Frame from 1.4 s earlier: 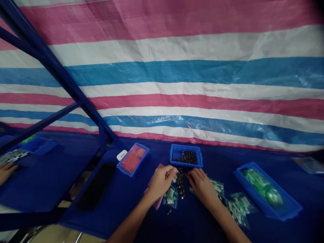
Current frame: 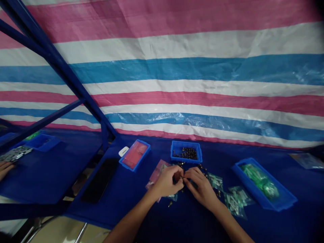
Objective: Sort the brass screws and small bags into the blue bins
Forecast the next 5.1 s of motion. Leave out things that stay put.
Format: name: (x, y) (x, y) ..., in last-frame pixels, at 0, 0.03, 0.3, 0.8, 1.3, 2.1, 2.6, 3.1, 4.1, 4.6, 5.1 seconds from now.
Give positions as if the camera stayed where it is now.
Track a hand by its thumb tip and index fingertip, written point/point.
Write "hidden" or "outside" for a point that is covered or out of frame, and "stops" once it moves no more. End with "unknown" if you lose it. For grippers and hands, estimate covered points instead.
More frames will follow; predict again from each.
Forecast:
left hand: (180, 181)/(183, 179) (180, 181)/(183, 179) (181, 181)/(184, 178) (181, 182)/(184, 180) (181, 176)/(182, 168) (173, 167)/(178, 165) (176, 169)/(179, 167) (183, 174)/(181, 171) (183, 175)/(183, 175) (174, 165)/(175, 164) (176, 167)/(177, 164)
right hand: (186, 181)/(183, 181) (186, 181)/(183, 181) (187, 180)/(185, 181) (187, 180)/(187, 184) (193, 172)/(191, 172) (186, 173)/(182, 172) (186, 176)/(184, 173) (190, 172)/(185, 170) (187, 175)/(185, 176) (196, 162)/(196, 156) (185, 170)/(183, 169)

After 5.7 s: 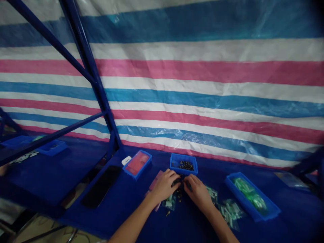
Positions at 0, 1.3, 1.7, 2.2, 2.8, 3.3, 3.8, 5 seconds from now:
left hand: (180, 183)/(181, 180) (167, 171)/(173, 168) (165, 169)/(170, 169) (166, 170)/(169, 168) (167, 170)/(169, 167) (168, 170)/(172, 168) (168, 172)/(172, 170) (180, 183)/(183, 181)
right hand: (186, 183)/(184, 184) (190, 176)/(188, 172) (185, 182)/(179, 176) (184, 180)/(183, 177) (188, 181)/(188, 179) (184, 177)/(187, 177) (185, 179)/(183, 178) (183, 181)/(182, 185)

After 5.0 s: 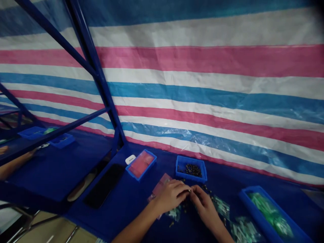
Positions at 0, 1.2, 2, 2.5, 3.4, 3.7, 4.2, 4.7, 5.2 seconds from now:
left hand: (188, 192)/(192, 191) (176, 176)/(177, 179) (187, 188)/(189, 184) (188, 188)/(192, 185) (177, 175)/(181, 175) (178, 176)/(181, 175) (185, 187)/(188, 184) (189, 191)/(192, 188) (184, 184)/(187, 178)
right hand: (191, 191)/(190, 195) (192, 192)/(184, 185) (191, 187)/(187, 186) (192, 188)/(189, 190) (194, 192)/(188, 186) (191, 195)/(186, 192) (194, 191)/(193, 190) (193, 191)/(191, 187) (194, 191)/(193, 191)

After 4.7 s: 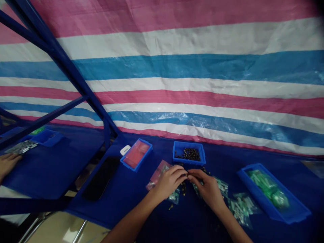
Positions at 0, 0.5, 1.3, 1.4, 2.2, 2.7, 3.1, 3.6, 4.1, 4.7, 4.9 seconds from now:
left hand: (186, 176)/(189, 173) (181, 170)/(184, 164) (176, 165)/(179, 162) (176, 166)/(180, 163) (189, 179)/(189, 175) (173, 162)/(176, 157) (174, 163)/(176, 156) (175, 164)/(178, 157) (181, 171)/(183, 165) (187, 180)/(186, 173) (175, 167)/(176, 160)
right hand: (190, 176)/(188, 172) (192, 176)/(190, 176) (188, 179)/(184, 180) (189, 178)/(186, 179) (192, 178)/(189, 177) (193, 172)/(190, 168) (186, 180)/(185, 181) (196, 177)/(192, 178) (193, 175)/(190, 172) (191, 176)/(191, 177) (199, 164)/(200, 163)

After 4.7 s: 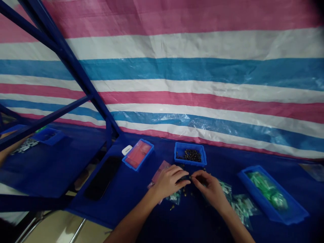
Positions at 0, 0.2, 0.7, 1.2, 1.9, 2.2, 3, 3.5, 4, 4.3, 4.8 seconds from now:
small green bag of white parts: (179, 173) (179, 173) (179, 173) (179, 173) (181, 170) (186, 172) (190, 179) (295, 207) hidden hidden hidden
small green bag of white parts: (204, 190) (204, 190) (204, 190) (204, 190) (204, 190) (204, 190) (204, 190) (204, 190) (204, 190) (201, 186) (184, 175)
handful of small metal fasteners: hidden hidden hidden hidden (161, 162) (173, 173) (172, 172) (171, 171) (171, 170) hidden hidden
left hand: (188, 181)/(187, 174) (176, 168)/(177, 162) (171, 162)/(173, 157) (172, 163)/(176, 159) (167, 157)/(168, 153) (184, 172)/(184, 167) (189, 180)/(186, 181) (181, 168)/(182, 165) (177, 167)/(180, 164) (178, 169)/(181, 166) (186, 176)/(185, 173)
right hand: (192, 178)/(192, 178) (200, 166)/(200, 165) (181, 182)/(180, 175) (184, 176)/(182, 176) (187, 175)/(183, 173) (192, 171)/(189, 169) (193, 182)/(192, 183) (304, 217)/(306, 209) (253, 204)/(254, 193) (210, 194)/(201, 186) (194, 172)/(188, 170)

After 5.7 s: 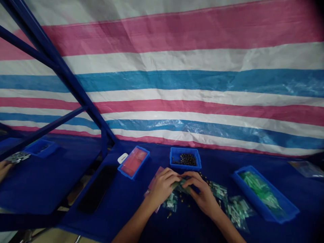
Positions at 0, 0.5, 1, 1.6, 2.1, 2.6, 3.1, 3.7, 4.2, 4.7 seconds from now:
small green bag of white parts: (181, 185) (186, 181) (263, 185) hidden hidden hidden hidden hidden hidden hidden
small green bag of white parts: (219, 190) (219, 190) (219, 190) (219, 190) (207, 182) (186, 186) (184, 184) (188, 184) (182, 193) (282, 173)
left hand: (181, 182)/(183, 183) (180, 176)/(178, 187) (172, 171)/(176, 166) (174, 173)/(178, 169) (181, 180)/(181, 173) (184, 183)/(183, 181) (179, 181)/(181, 185) (177, 178)/(177, 174) (160, 165)/(158, 170) (171, 174)/(169, 174)
right hand: (186, 186)/(183, 186) (184, 185)/(186, 187) (262, 180)/(263, 175) (224, 189)/(221, 179) (205, 185)/(205, 181) (188, 187)/(190, 188) (189, 187)/(189, 191) (192, 184)/(191, 186) (185, 193)/(186, 191) (293, 182)/(295, 175)

